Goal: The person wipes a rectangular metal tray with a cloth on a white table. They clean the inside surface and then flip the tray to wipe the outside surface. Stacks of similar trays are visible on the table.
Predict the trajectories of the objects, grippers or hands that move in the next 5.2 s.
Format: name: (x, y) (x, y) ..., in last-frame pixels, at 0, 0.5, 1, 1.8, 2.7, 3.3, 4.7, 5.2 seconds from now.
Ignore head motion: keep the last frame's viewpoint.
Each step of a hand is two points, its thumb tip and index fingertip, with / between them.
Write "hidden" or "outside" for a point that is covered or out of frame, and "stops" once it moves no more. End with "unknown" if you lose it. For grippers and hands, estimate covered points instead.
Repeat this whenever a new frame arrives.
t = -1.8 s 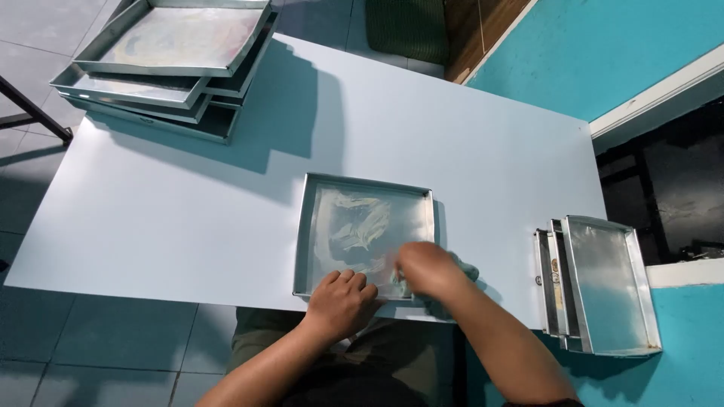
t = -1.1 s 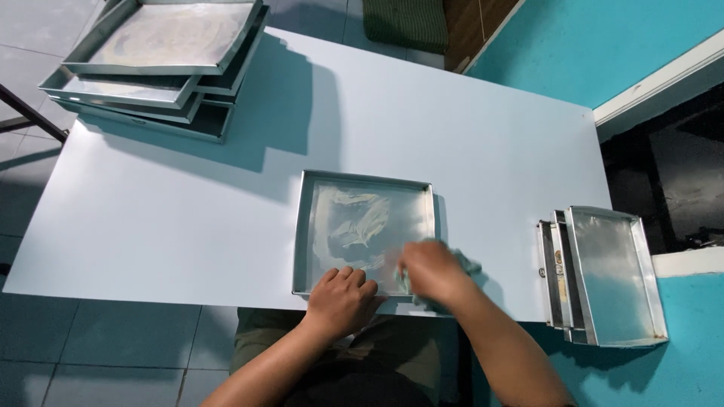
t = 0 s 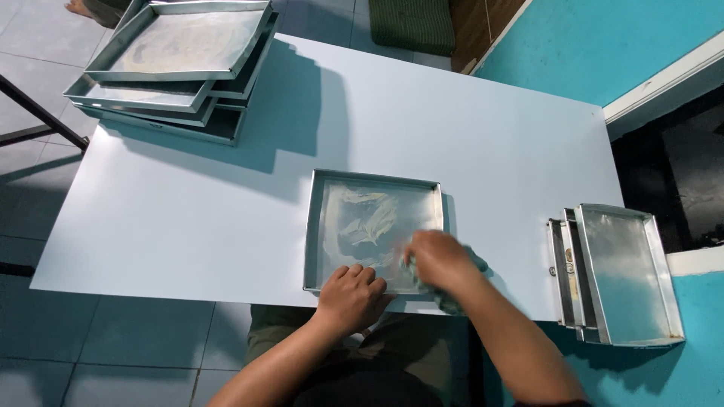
green cloth: (452, 278) (445, 262) (442, 261) (439, 265) (437, 249) (436, 284) (504, 172) (431, 228)
right hand: (425, 256)/(412, 267) (420, 235)/(410, 238) (424, 214)/(411, 216) (418, 228)/(406, 230) (421, 204)/(412, 203) (420, 265)/(413, 268) (485, 210)/(524, 163) (426, 257)/(424, 226)

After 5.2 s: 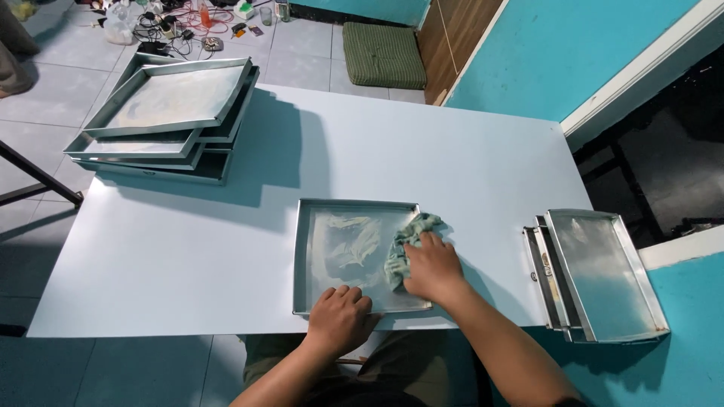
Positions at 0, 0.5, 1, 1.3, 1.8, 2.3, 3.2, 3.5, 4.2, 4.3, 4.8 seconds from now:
green cloth: (412, 246) (407, 248) (404, 227) (359, 215) (360, 215) (378, 215) (398, 214) (343, 211) (394, 214) (375, 212) (389, 214)
right hand: (409, 275)/(405, 245) (408, 281)/(400, 263) (408, 236)/(400, 237) (363, 238)/(343, 227) (363, 238)/(345, 227) (378, 236)/(359, 223) (385, 229)/(376, 227) (319, 226)/(316, 227) (384, 228)/(375, 227) (358, 226)/(350, 225) (377, 228)/(369, 229)

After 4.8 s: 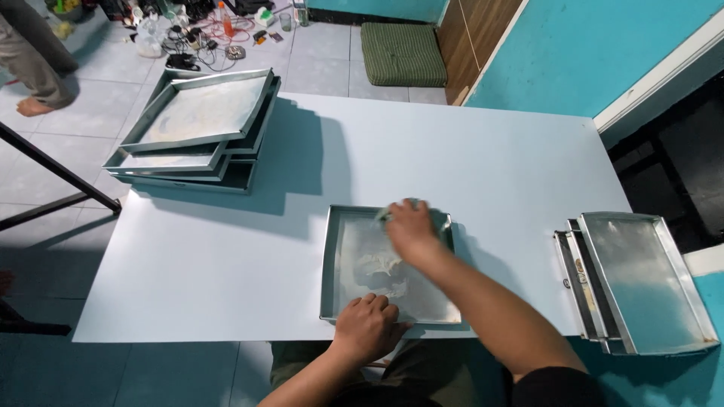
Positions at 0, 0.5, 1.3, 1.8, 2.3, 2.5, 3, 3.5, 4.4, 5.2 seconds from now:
green cloth: (412, 219) (391, 218) (424, 223) (380, 218) (402, 224) (369, 216) (435, 232) (367, 217) (366, 216) (424, 242)
right hand: (400, 234)/(391, 235) (378, 233)/(369, 232) (417, 235)/(410, 238) (377, 232)/(363, 231) (396, 235)/(385, 232) (349, 230)/(345, 235) (438, 236)/(425, 235) (347, 233)/(343, 241) (347, 237)/(342, 242) (431, 261)/(412, 245)

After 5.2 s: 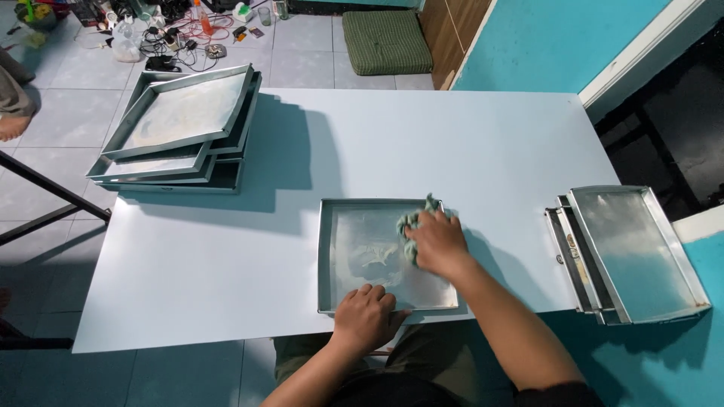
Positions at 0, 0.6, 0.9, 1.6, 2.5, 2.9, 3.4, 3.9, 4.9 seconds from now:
green cloth: (416, 228) (417, 229) (416, 236) (411, 222) (403, 229) (402, 279) (397, 227) (407, 256) (412, 229)
right hand: (424, 247)/(405, 232) (423, 236)/(408, 227) (425, 250)/(404, 239) (419, 234)/(405, 226) (406, 238)/(395, 213) (414, 294)/(397, 280) (397, 236)/(391, 222) (413, 266)/(400, 255) (412, 230)/(404, 215)

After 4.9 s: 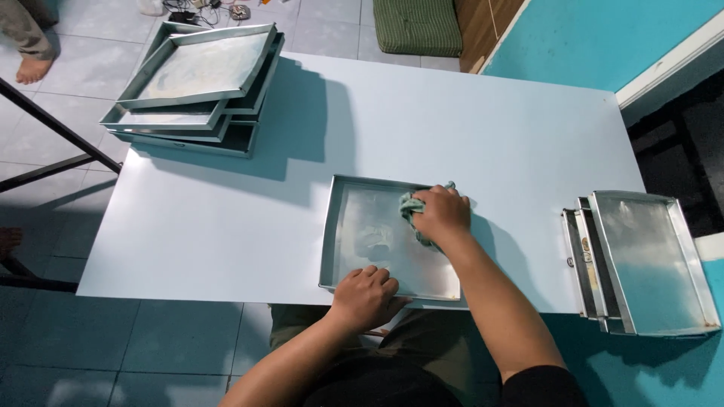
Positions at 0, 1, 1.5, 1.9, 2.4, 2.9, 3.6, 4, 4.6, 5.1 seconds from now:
green cloth: (422, 214) (369, 205) (402, 207) (394, 207) (382, 199) (392, 201) (429, 216) (378, 207) (434, 213) (363, 197)
right hand: (422, 215)/(415, 199) (374, 213)/(353, 212) (414, 216)/(392, 223) (401, 209)/(378, 214) (386, 204)/(369, 192) (399, 200)/(384, 198) (437, 219)/(424, 207) (381, 208)/(365, 207) (443, 217)/(425, 209) (356, 199)/(346, 202)

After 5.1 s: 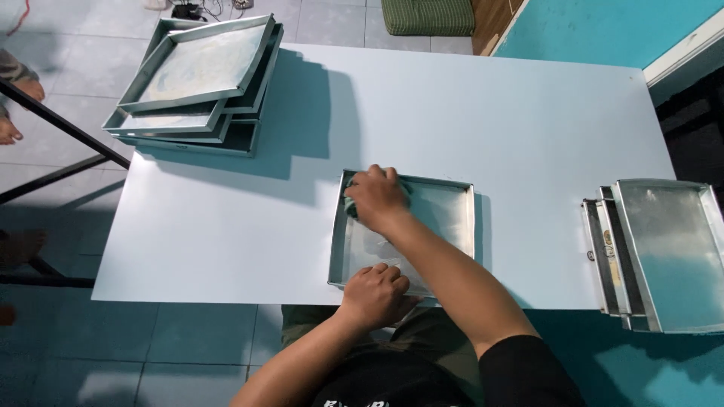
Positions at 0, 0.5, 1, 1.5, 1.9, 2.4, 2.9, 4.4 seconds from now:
green cloth: (369, 194) (442, 214) (369, 200) (445, 217) (387, 194) (422, 212) (379, 207) (436, 220)
right hand: (362, 196)/(352, 199) (451, 213)/(434, 202) (363, 206)/(353, 208) (456, 218)/(439, 210) (382, 198)/(374, 197) (428, 215)/(412, 209) (371, 216)/(362, 219) (455, 243)/(423, 235)

